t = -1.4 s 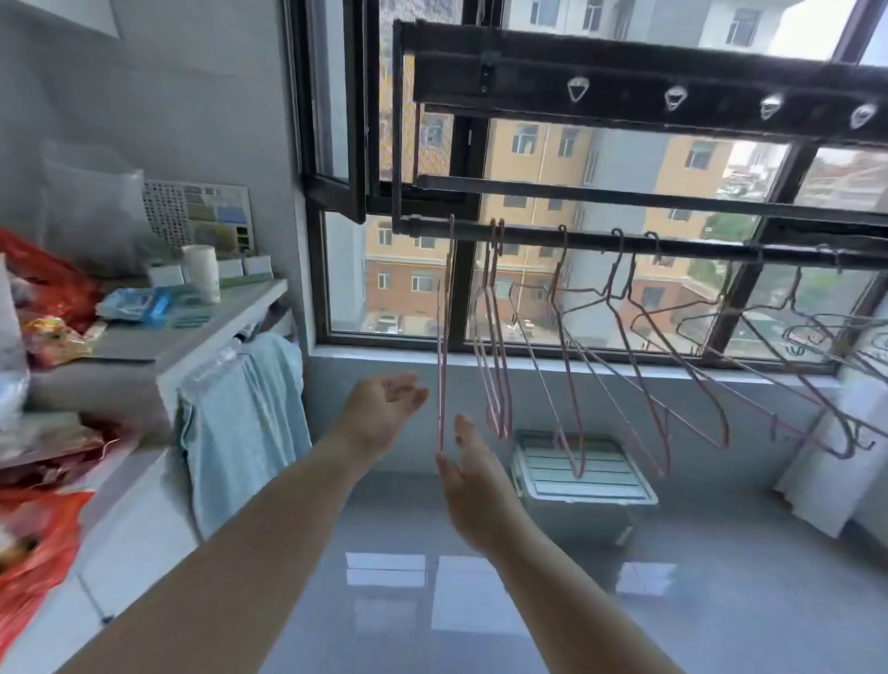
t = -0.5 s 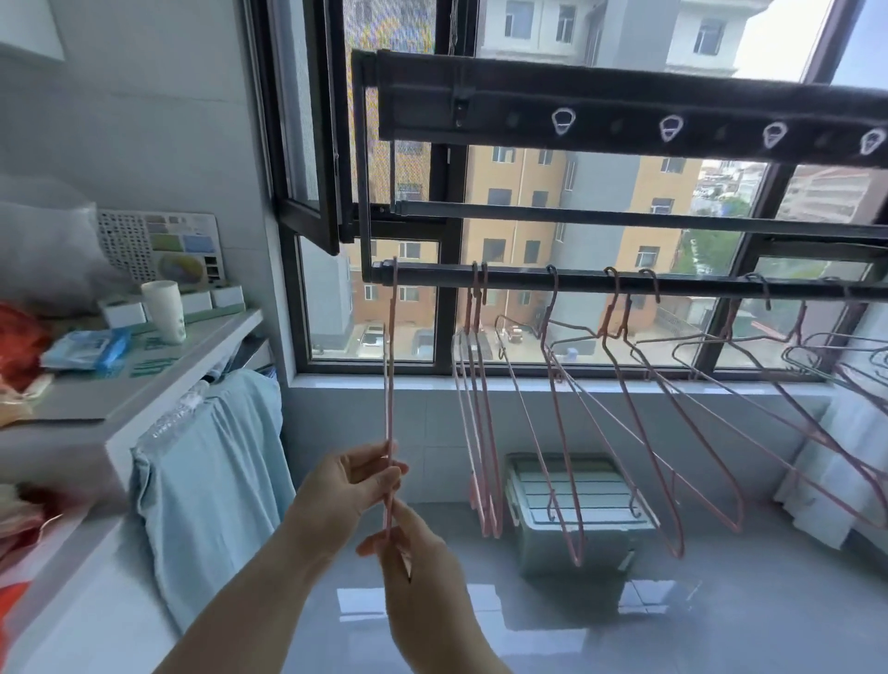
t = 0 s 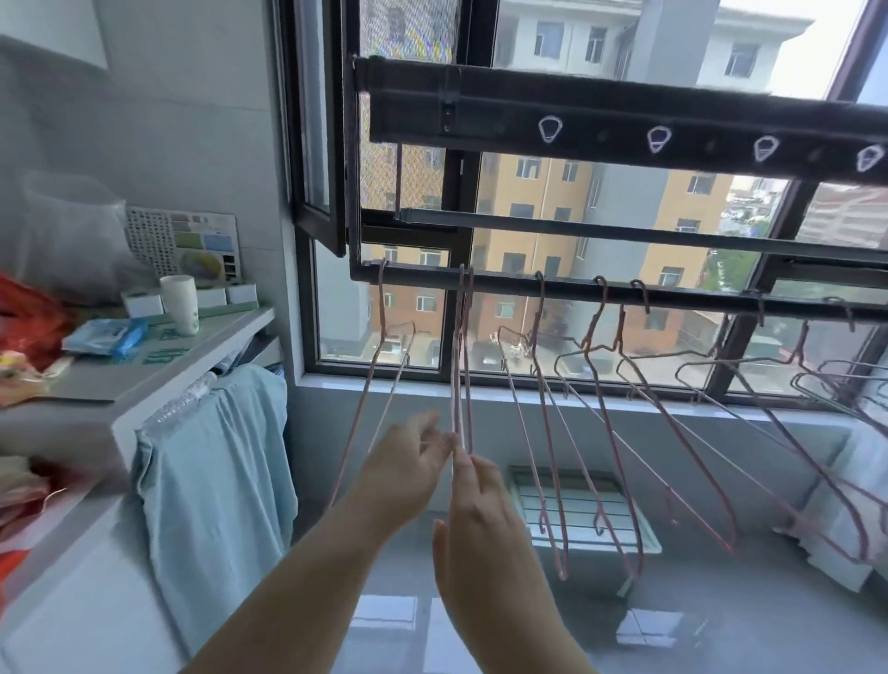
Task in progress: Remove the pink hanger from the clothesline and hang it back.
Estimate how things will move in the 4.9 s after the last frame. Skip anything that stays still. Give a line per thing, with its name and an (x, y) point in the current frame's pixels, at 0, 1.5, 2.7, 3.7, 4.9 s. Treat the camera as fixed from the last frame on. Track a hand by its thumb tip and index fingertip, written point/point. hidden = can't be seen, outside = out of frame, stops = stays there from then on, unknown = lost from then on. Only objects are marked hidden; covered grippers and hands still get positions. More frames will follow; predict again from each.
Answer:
pink hanger: (459, 389) (420, 590) (384, 600) (411, 377) (403, 396)
pink hanger: (468, 389) (468, 389) (468, 389) (468, 389) (485, 368)
left hand: (453, 431)/(441, 406) (358, 578)/(336, 525) (369, 625)/(396, 596) (411, 433)/(417, 411) (470, 409)/(470, 396)
right hand: (442, 499)/(453, 414) (574, 664)/(550, 628) outside (392, 505)/(374, 495) (490, 394)/(478, 391)

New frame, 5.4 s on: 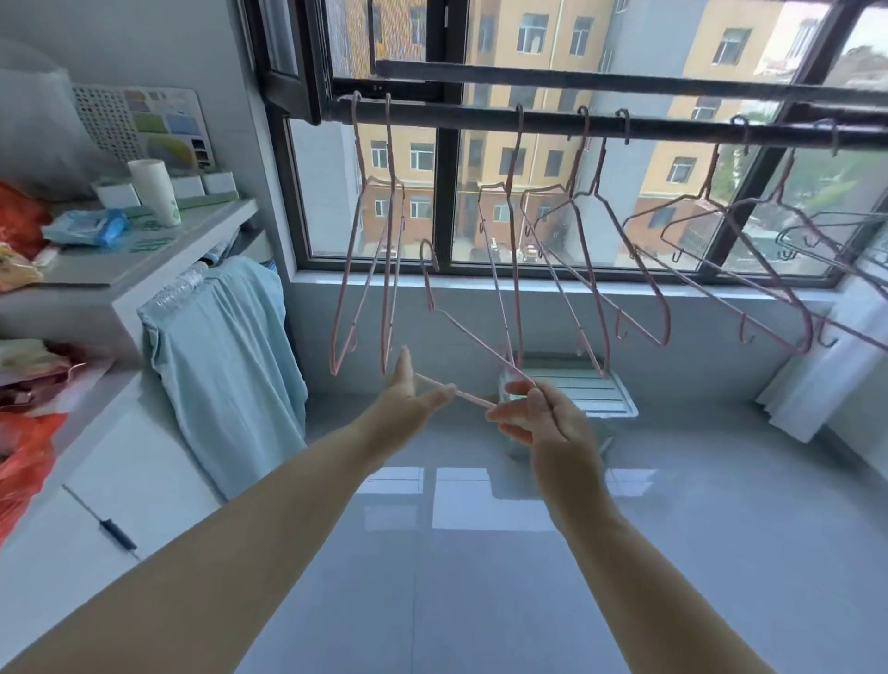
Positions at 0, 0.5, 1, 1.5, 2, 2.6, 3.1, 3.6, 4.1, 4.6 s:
pink hanger: (391, 257) (391, 257) (391, 257) (391, 257) (391, 257) (391, 257) (391, 248) (424, 237) (414, 245) (415, 264)
pink hanger: (465, 354) (466, 468) (409, 438) (443, 428) (464, 283) (458, 230) (463, 252) stops
left hand: (455, 384)/(407, 345) (417, 453)/(417, 462) (385, 443)/(407, 440) (434, 405)/(447, 393) (486, 290)/(487, 259) (470, 276)/(459, 242) (385, 305)/(384, 290) (428, 302)/(428, 283) (405, 294)/(416, 271) (514, 274)/(500, 230)
right hand: (533, 390)/(504, 394) (688, 487)/(658, 488) (485, 570)/(478, 527) (416, 588)/(434, 512) (478, 422)/(462, 404) (453, 325)/(442, 314) (395, 389)/(394, 330) (409, 366)/(396, 331) (405, 362)/(391, 334) (511, 333)/(518, 313)

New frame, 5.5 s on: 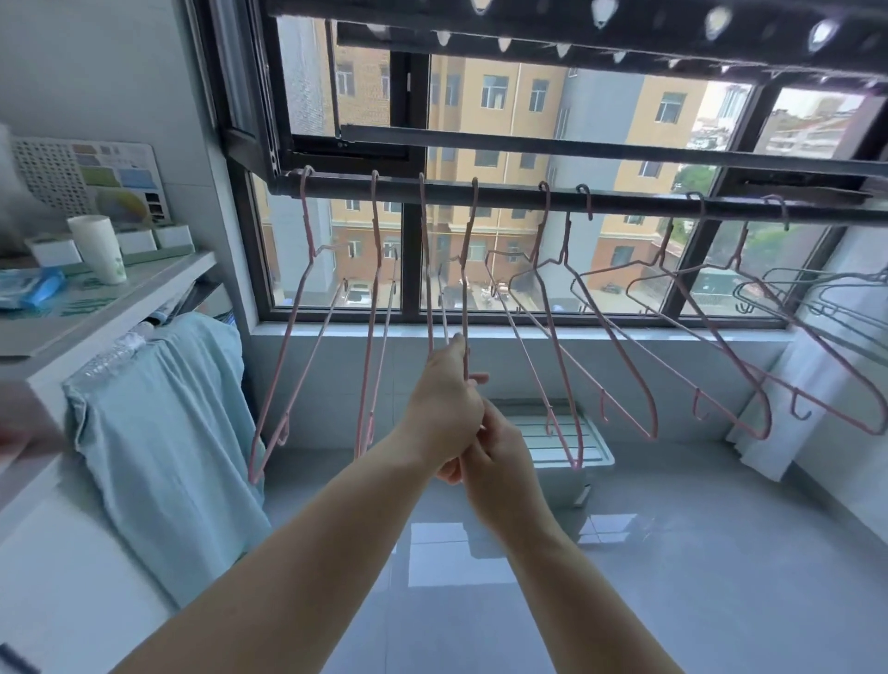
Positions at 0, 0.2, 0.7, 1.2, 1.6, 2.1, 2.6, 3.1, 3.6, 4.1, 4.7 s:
pink hanger: (457, 327) (461, 333) (482, 344) stops
pink hanger: (541, 341) (541, 341) (512, 327) (511, 325) (531, 318) (540, 328) (531, 342) stops
pink hanger: (594, 341) (594, 341) (594, 341) (594, 341) (619, 317) (595, 307) (622, 482) (601, 548) (563, 519) (594, 435) (596, 312)
left hand: (465, 375)/(465, 325) (473, 383)/(469, 317) (533, 398)/(526, 347) (538, 383)/(521, 339) (575, 426)/(553, 361) (593, 455)/(552, 375) (659, 548)/(648, 503) (513, 540)/(513, 541) (569, 542)/(585, 534) (615, 479)/(622, 463) (634, 361)/(627, 318)
right hand: (456, 421)/(438, 421) (503, 418)/(502, 382) (524, 423)/(526, 385) (584, 451)/(583, 386) (616, 398)/(607, 404) (642, 314)/(619, 317) (699, 481)/(673, 491) (784, 540)/(766, 552) (637, 642)/(620, 600) (619, 597)/(607, 571) (639, 437)/(627, 415)

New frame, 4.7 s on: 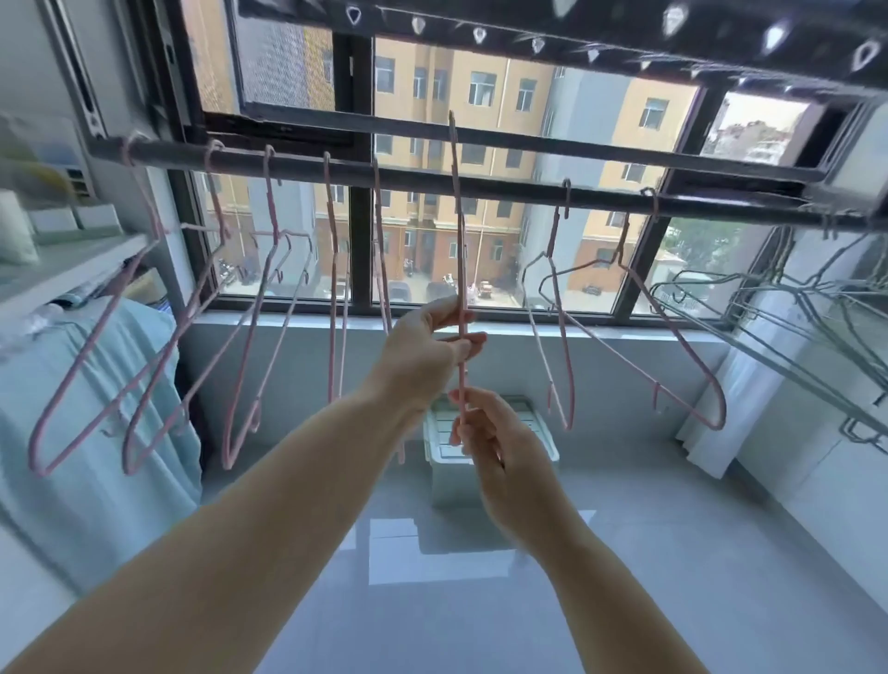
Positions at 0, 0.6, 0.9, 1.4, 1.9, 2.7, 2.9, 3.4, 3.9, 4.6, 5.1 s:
pink hanger: (461, 299) (440, 336) stops
pink hanger: (551, 327) (551, 327) (558, 323) (527, 277) (498, 435) (538, 520) (515, 526) (496, 450) (557, 327) (506, 322) (520, 337)
left hand: (468, 347)/(471, 302) (452, 351)/(429, 294) (577, 354)/(569, 327) (572, 319)/(557, 297) (477, 427)/(443, 391) (409, 516)/(402, 541) (394, 548)/(402, 576) (521, 516)/(525, 501) (581, 394)/(590, 382) (524, 391)/(519, 371) (616, 402)/(664, 349)
right hand: (465, 424)/(444, 400) (472, 434)/(477, 378) (568, 404)/(559, 379) (584, 310)/(574, 318) (640, 461)/(632, 469) (724, 529)/(712, 535) (656, 552)/(659, 552) (516, 612)/(506, 552) (562, 465)/(560, 418) (557, 449)/(552, 409) (701, 388)/(694, 366)

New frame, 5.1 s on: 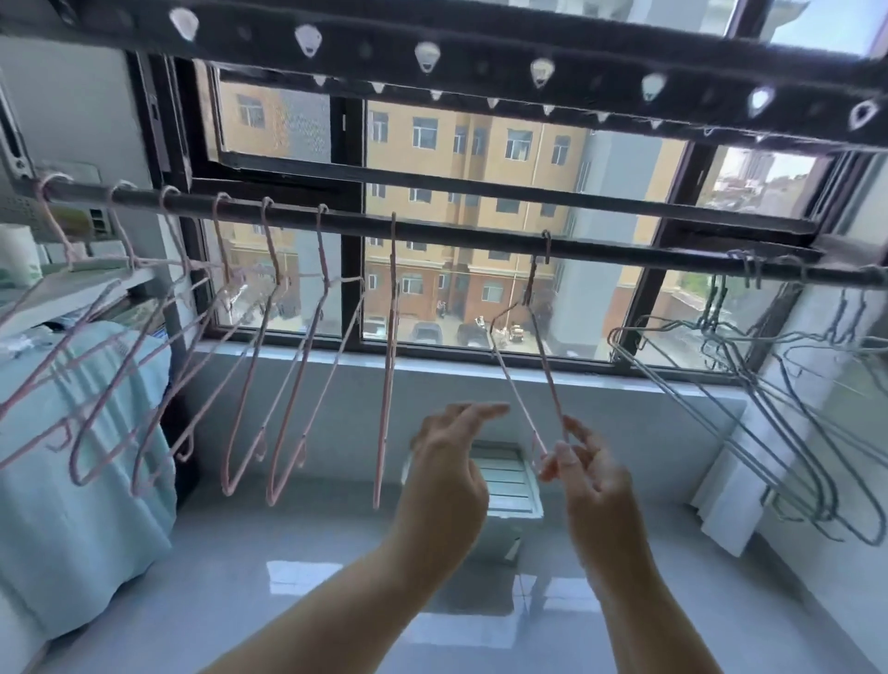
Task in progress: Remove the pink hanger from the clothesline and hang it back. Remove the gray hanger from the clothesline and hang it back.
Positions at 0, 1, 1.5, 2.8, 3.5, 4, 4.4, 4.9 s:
pink hanger: (527, 368) (506, 530) (474, 517) (446, 357) (453, 380) stops
gray hanger: (708, 403) (708, 403) (708, 403) (708, 403) (708, 403) (733, 388) (710, 349) (624, 528)
left hand: (451, 451)/(504, 395) (422, 513)/(434, 503) (422, 551)/(435, 571) (462, 409)/(484, 394) (746, 500)/(720, 409) (729, 473)/(707, 414) (647, 468)/(609, 410) (522, 494)/(485, 434)
right hand: (555, 442)/(552, 417) (712, 532)/(693, 535) (615, 582)/(597, 548) (443, 485)/(431, 452) (791, 493)/(796, 439) (745, 474)/(724, 452) (707, 359)/(685, 372) (721, 555)/(714, 588)

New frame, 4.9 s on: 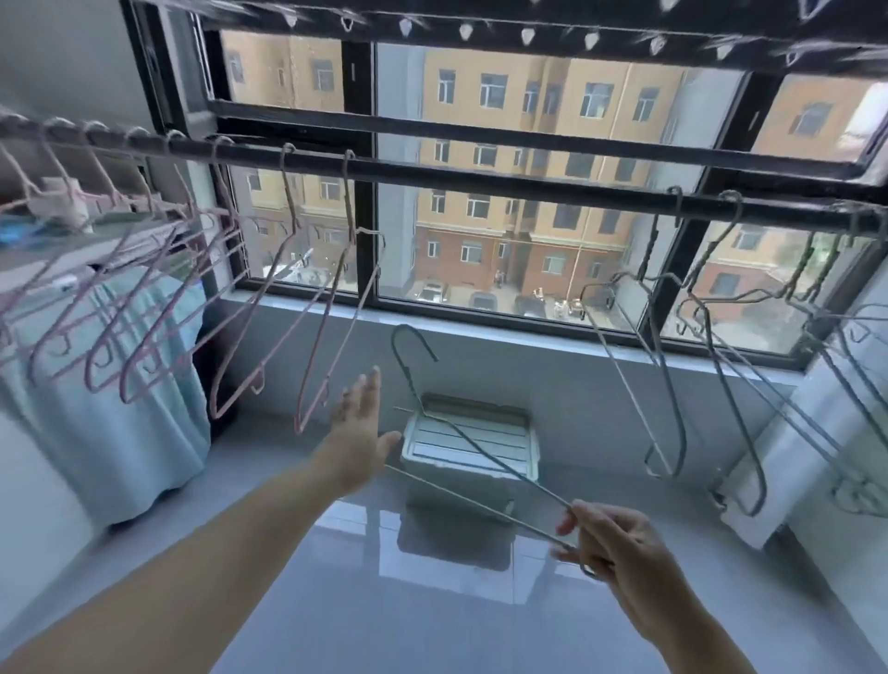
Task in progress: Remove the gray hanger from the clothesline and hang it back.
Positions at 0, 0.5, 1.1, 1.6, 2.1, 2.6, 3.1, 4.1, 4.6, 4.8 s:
gray hanger: (465, 466) (407, 469) (420, 400) (421, 281) (398, 302) (410, 320) stops
gray hanger: (638, 361) (638, 361) (638, 361) (638, 361) (638, 361) (629, 354) (631, 343) (540, 491) (499, 490) (486, 439)
left hand: (397, 429)/(374, 370) (375, 454)/(389, 461) (435, 370)/(447, 355) (433, 308)/(446, 294) (405, 329)/(409, 302) (602, 413)/(596, 345) (587, 423)/(565, 358) (444, 444)/(448, 410) (430, 500)/(446, 512) (458, 477)/(475, 478)
right hand: (570, 507)/(555, 537) (570, 563)/(585, 528) (387, 537)/(382, 493) (388, 410)/(394, 357) (379, 420)/(397, 379) (648, 452)/(636, 427) (597, 396)/(600, 357) (754, 581)/(701, 570) (570, 599)/(575, 563) (428, 605)/(444, 546)

